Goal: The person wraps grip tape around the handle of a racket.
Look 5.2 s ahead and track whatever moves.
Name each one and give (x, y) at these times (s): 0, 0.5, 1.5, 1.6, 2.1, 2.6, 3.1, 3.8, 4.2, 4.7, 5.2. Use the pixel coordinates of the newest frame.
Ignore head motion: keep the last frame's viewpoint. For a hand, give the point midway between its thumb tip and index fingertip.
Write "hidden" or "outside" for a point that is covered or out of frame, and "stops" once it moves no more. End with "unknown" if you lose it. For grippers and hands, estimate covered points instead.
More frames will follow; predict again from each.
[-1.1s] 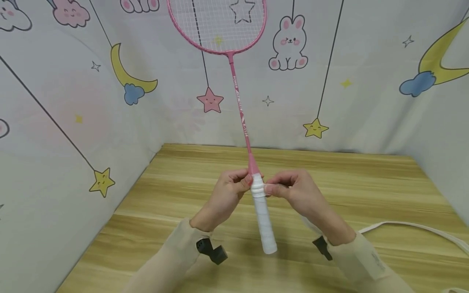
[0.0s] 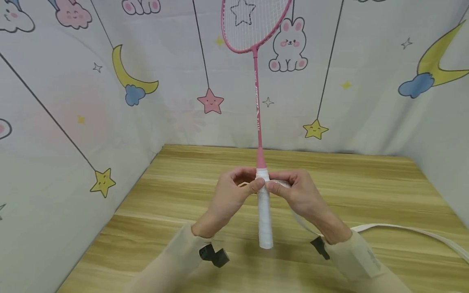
pink badminton racket: (258, 108) (241, 111) (250, 105) (253, 105) (253, 105) (254, 104) (252, 104) (254, 110) (257, 107) (259, 107) (262, 110)
white grip tape: (374, 225) (375, 226) (384, 228) (384, 228) (380, 230) (376, 231) (375, 231) (383, 230) stops

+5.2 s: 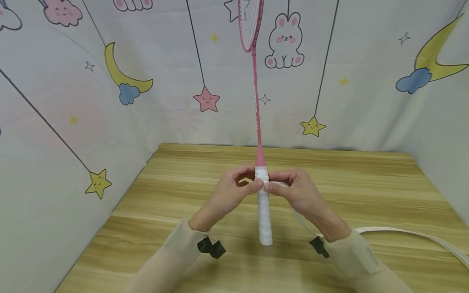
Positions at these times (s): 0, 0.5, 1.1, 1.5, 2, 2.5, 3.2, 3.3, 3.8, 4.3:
pink badminton racket: (257, 108) (256, 108) (250, 108) (248, 107) (249, 106) (249, 103) (254, 96) (254, 96) (250, 103) (248, 100)

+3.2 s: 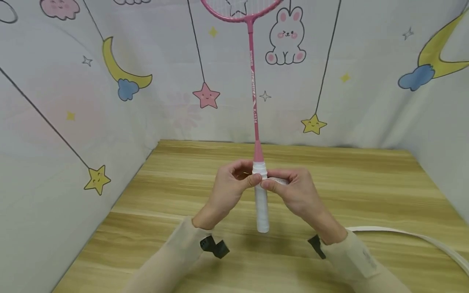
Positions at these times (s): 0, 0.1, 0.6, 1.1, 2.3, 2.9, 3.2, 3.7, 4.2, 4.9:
pink badminton racket: (254, 93) (254, 93) (251, 100) (249, 96) (243, 101) (247, 99) (248, 99) (250, 92) (253, 95) (248, 93)
white grip tape: (371, 229) (370, 229) (377, 233) stops

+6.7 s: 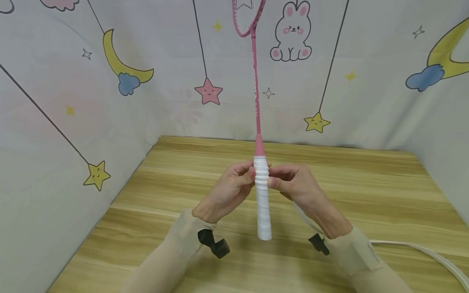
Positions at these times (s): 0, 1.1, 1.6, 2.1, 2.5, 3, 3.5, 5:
pink badminton racket: (256, 94) (263, 97) (265, 91) (258, 93) (258, 91) (261, 89) (257, 88) (267, 84)

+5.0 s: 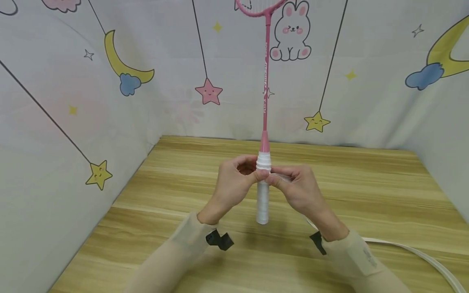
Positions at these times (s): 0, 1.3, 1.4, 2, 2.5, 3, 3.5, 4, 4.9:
pink badminton racket: (266, 84) (256, 84) (255, 84) (264, 84) (259, 77) (269, 80) (268, 81) (264, 83) (255, 82)

